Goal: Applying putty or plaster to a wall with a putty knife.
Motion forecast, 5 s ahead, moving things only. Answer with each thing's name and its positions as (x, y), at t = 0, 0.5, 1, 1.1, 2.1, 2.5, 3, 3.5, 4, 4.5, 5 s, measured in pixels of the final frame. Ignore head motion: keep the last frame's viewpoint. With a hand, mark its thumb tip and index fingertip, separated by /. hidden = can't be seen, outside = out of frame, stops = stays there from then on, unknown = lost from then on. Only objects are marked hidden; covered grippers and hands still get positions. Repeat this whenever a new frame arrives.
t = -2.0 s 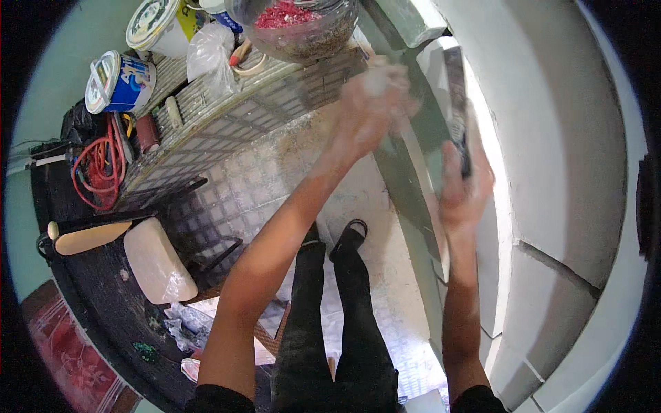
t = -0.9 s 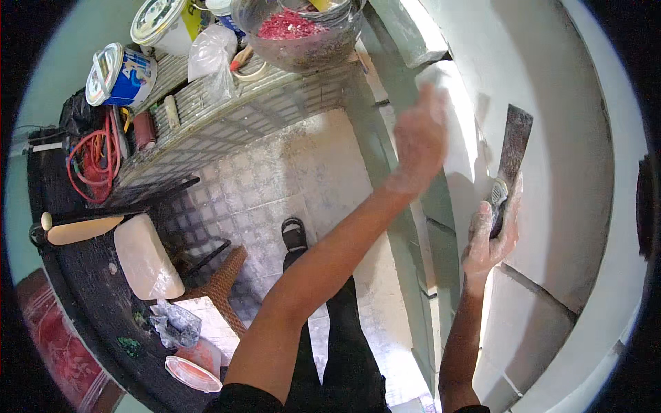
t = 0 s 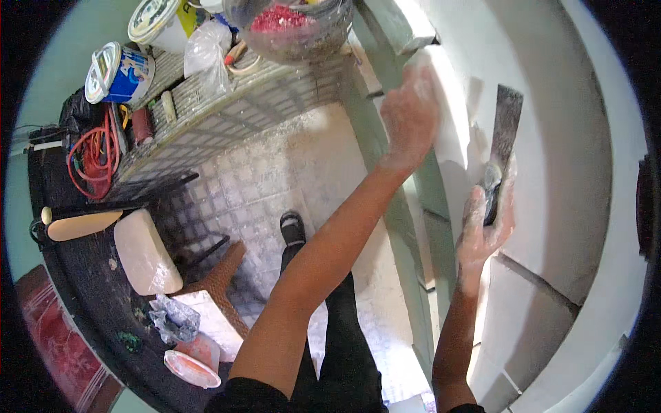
small folded white sandpaper: (420, 61) (434, 59) (423, 68) (422, 58) (417, 61) (401, 63) (393, 84) (421, 68) (442, 110) (420, 88) (414, 107)
left hand: (436, 69)/(423, 73) (435, 75)/(423, 76) (424, 75)/(413, 82) (428, 68)/(418, 74) (420, 71)/(409, 77) (414, 68)/(405, 77) (395, 92)/(394, 95) (427, 85)/(419, 81) (441, 120)/(436, 101) (421, 103)/(414, 102) (419, 114)/(412, 122)
right hand: (478, 186)/(503, 158) (479, 183)/(504, 155) (480, 187)/(508, 160) (479, 189)/(503, 162) (475, 191)/(502, 161) (472, 186)/(497, 157) (476, 190)/(503, 160) (479, 192)/(510, 163) (480, 189)/(513, 162) (481, 191)/(516, 164) (478, 191)/(507, 164)

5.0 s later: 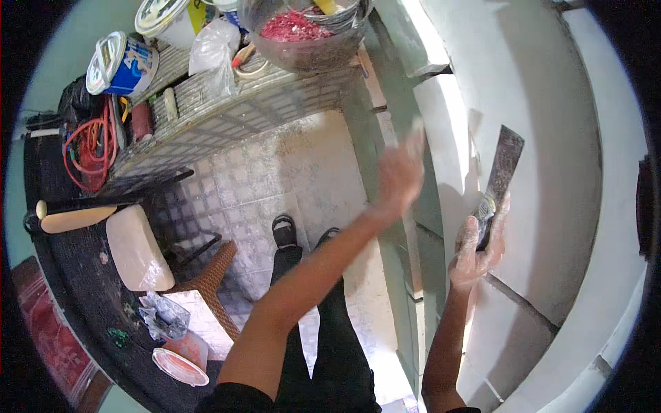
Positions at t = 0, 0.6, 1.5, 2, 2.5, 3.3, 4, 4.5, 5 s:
metal putty knife with black handle: (497, 187) (488, 187) (487, 186) (483, 187) (485, 186) (487, 184) (489, 186) (498, 184) (497, 188)
small folded white sandpaper: (417, 127) (434, 66) (434, 68) (398, 35) (432, 57) (418, 46) (426, 57) (426, 66) (428, 165)
left hand: (422, 135)/(413, 141) (432, 77)/(414, 69) (412, 75)/(409, 64) (400, 43)/(389, 44) (418, 60)/(406, 59) (415, 79)/(413, 55) (408, 66)/(399, 62) (416, 89)/(407, 80) (426, 176)/(420, 169)
right hand: (474, 218)/(504, 193) (467, 218)/(496, 193) (465, 218)/(495, 188) (463, 217)/(488, 191) (465, 215)/(494, 189) (467, 217)/(492, 190) (467, 217)/(496, 191) (473, 216)/(499, 190) (474, 217)/(504, 191)

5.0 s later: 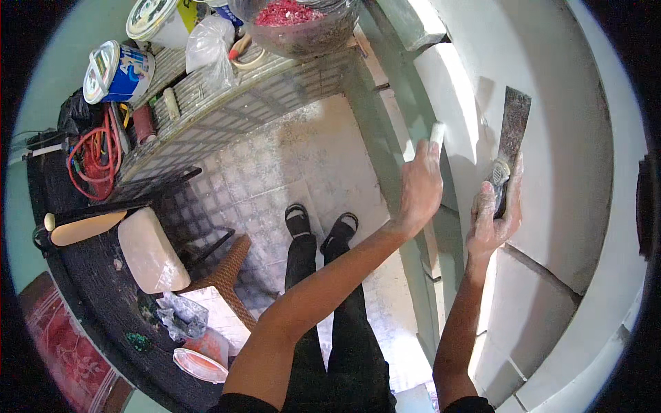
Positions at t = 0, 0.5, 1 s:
metal putty knife with black handle: (508, 152) (494, 143) (426, 261)
small folded white sandpaper: (437, 135) (333, 229) (225, 268)
left hand: (436, 146)/(428, 141) (327, 246)/(332, 226) (232, 279)/(217, 279)
right hand: (488, 182)/(516, 155) (478, 178)/(497, 150) (419, 272)/(428, 246)

